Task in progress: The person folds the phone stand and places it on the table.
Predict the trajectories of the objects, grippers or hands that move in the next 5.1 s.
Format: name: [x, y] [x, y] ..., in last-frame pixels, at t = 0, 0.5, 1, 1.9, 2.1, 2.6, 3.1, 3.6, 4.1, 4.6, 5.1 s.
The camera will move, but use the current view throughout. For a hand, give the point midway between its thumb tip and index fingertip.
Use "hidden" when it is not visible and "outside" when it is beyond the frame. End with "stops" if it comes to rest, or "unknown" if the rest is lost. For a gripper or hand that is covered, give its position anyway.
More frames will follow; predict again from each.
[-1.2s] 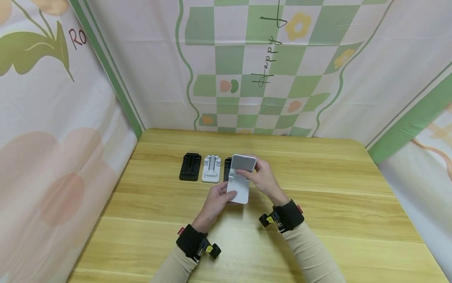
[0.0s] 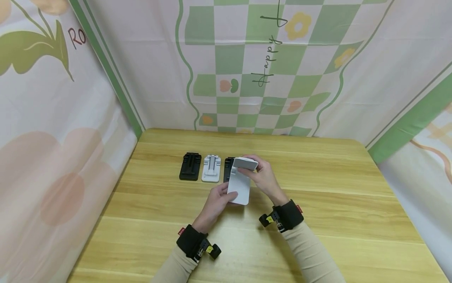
right hand: [247, 166] [249, 162] [251, 167] [246, 177] [245, 179] [244, 181] [243, 181] [242, 183] [241, 184] [241, 184] [245, 167]

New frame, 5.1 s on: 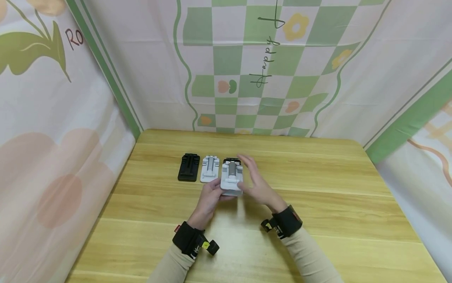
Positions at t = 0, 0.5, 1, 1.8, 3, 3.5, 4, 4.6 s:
white folding phone stand: [232, 178] [232, 176] [231, 175] [231, 176] [231, 176] [230, 177] [231, 177] [241, 174]
right hand: [243, 168] [248, 166] [247, 168] [247, 169] [244, 171] [244, 171] [245, 171] [256, 167]

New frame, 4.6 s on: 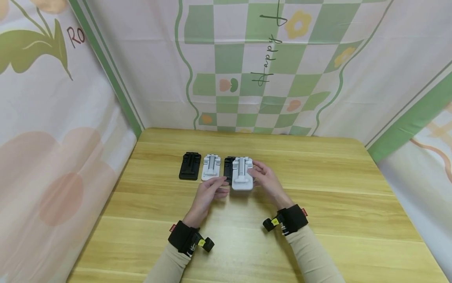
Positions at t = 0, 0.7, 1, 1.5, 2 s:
white folding phone stand: [242, 173] [252, 169] stops
right hand: [257, 166] [267, 161] [268, 162] stops

